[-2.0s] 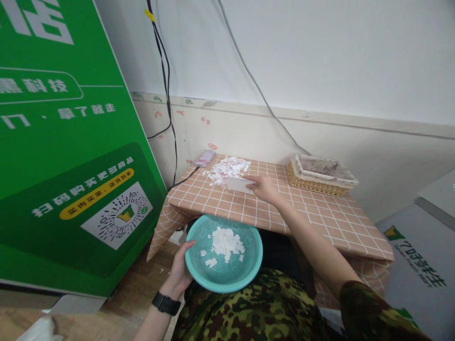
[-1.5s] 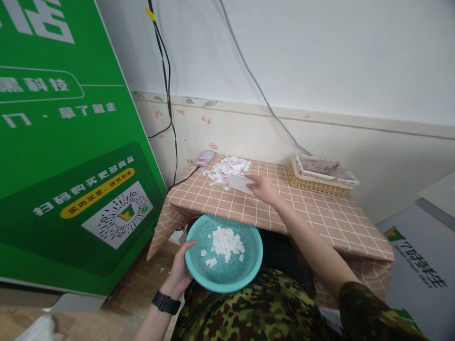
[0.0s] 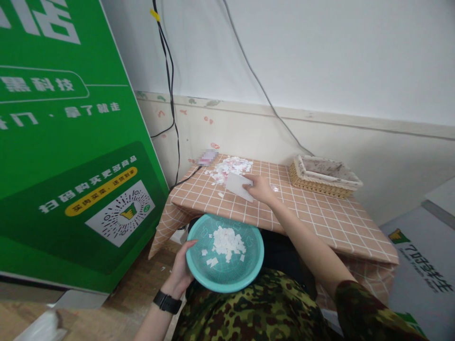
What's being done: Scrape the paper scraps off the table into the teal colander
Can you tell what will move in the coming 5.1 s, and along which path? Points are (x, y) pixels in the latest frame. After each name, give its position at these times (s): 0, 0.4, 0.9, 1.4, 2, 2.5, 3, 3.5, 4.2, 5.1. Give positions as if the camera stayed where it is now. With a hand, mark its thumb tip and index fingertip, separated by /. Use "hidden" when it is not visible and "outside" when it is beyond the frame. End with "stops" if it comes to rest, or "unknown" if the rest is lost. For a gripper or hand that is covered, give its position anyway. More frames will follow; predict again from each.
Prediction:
white scraper card: (239, 187) (237, 187) (237, 188) (234, 189) (228, 186) (232, 187) stops
right hand: (246, 184)/(242, 177) (245, 185)/(241, 177) (244, 188)/(239, 180) (242, 189)/(236, 181) (236, 186)/(230, 179) (240, 188)/(234, 179) (239, 188)/(232, 179) (241, 186)/(234, 178) stops

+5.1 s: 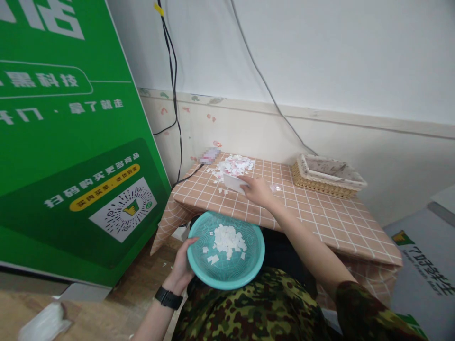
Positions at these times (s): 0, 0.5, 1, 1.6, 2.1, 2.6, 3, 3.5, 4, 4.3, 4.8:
teal colander: (226, 250) (225, 250) (225, 249) (224, 249) (222, 247) (216, 245) (206, 242) stops
white scraper card: (234, 185) (237, 188) (234, 188) (234, 187) (238, 195) (232, 190) (226, 184) (221, 182) stops
left hand: (199, 238)/(202, 238) (199, 238)/(202, 237) (199, 239)/(202, 238) (197, 239)/(200, 237) (196, 239)/(199, 235) (190, 238)/(194, 234) (182, 236)/(186, 232) (178, 237)/(182, 231) stops
right hand: (244, 185)/(238, 177) (246, 189)/(240, 180) (244, 190)/(239, 180) (245, 187)/(238, 179) (250, 196)/(243, 187) (242, 191)/(237, 181) (236, 187)/(230, 178) (232, 182)/(225, 176) stops

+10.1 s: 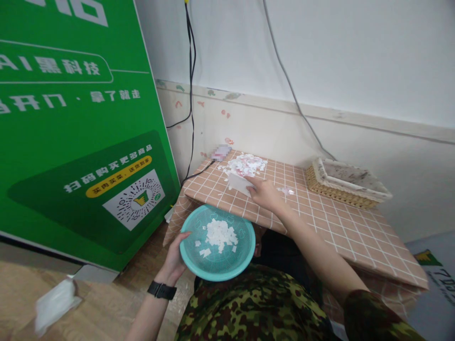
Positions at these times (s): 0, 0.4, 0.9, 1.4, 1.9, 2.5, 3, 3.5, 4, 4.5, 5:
teal colander: (218, 242) (217, 243) (218, 243) (218, 243) (217, 243) (218, 243) (216, 241) (213, 240) (218, 244) (235, 260) (241, 260)
white scraper card: (240, 185) (248, 182) (251, 178) (250, 179) (246, 179) (244, 190) (235, 205) (229, 201) (217, 197) (264, 188) (295, 187)
small white paper scrap: hidden hidden hidden hidden (229, 195) (229, 195) (217, 211) hidden hidden hidden hidden
left hand: (192, 233)/(196, 230) (192, 234)/(197, 230) (192, 234)/(197, 229) (193, 234)/(198, 230) (192, 234)/(197, 229) (192, 235)/(195, 231) (189, 232)/(195, 229) (187, 232)/(192, 227) (194, 234)/(199, 230) (210, 244)/(213, 244) (218, 243)/(221, 243)
right hand: (252, 187)/(246, 176) (257, 186)/(255, 174) (260, 184)/(258, 172) (261, 181)/(256, 172) (257, 180)/(251, 171) (254, 192)/(248, 180) (247, 207)/(241, 195) (241, 204)/(235, 194) (230, 215)/(218, 202) (271, 201)/(265, 188) (302, 191)/(299, 182)

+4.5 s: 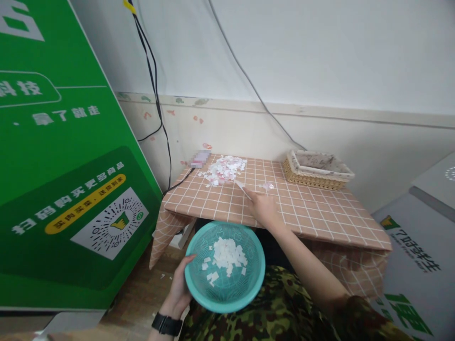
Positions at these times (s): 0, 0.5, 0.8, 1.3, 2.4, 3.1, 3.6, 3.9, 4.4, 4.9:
teal colander: (225, 266) (231, 265) (236, 266) (237, 264) (248, 262) (271, 260) (269, 258) (268, 259) (266, 259) (264, 258)
white scraper card: (242, 189) (271, 182) (242, 179) (237, 168) (243, 168) (244, 165) (246, 171) (250, 172) stops
small white paper scrap: hidden hidden hidden hidden hidden (235, 182) (236, 189) (239, 199) stops
left hand: (197, 257)/(200, 255) (204, 254)/(209, 252) (206, 253)/(211, 252) (205, 253)/(213, 254) (215, 248)/(224, 249) (237, 241)/(246, 244) (236, 240)/(244, 243) (235, 240)/(242, 243) stops
right hand: (251, 200)/(244, 188) (277, 185)/(274, 177) (250, 179)/(247, 177) (244, 167)/(242, 167) (250, 166)/(249, 166) (250, 165)/(249, 166) (253, 168)/(251, 169) stops

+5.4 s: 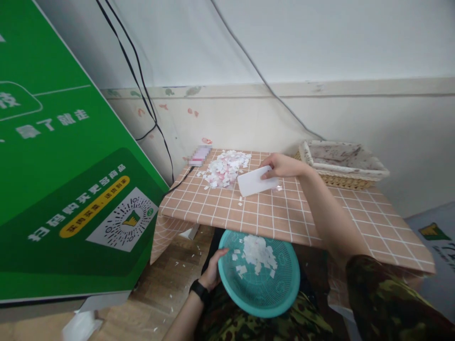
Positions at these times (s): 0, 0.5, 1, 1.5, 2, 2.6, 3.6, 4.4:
teal colander: (259, 270) (256, 269) (256, 264) (245, 267) (239, 263) (238, 263) (257, 267) (260, 268)
white scraper card: (257, 181) (260, 197) (260, 200) (251, 201) (251, 208) (245, 237) (243, 188) (238, 188)
left hand: (227, 248)/(234, 251) (227, 249)/(235, 250) (226, 247)/(233, 247) (215, 251)/(220, 248) (206, 246)/(213, 244) (205, 245)/(213, 243) (224, 250)/(232, 249) (227, 250)/(235, 250)
right hand: (265, 178)/(263, 177) (271, 198)/(267, 192) (270, 207)/(269, 198) (264, 212)/(260, 206) (264, 214)/(262, 216) (261, 242)/(249, 238) (252, 189)/(257, 193) (247, 188)/(249, 190)

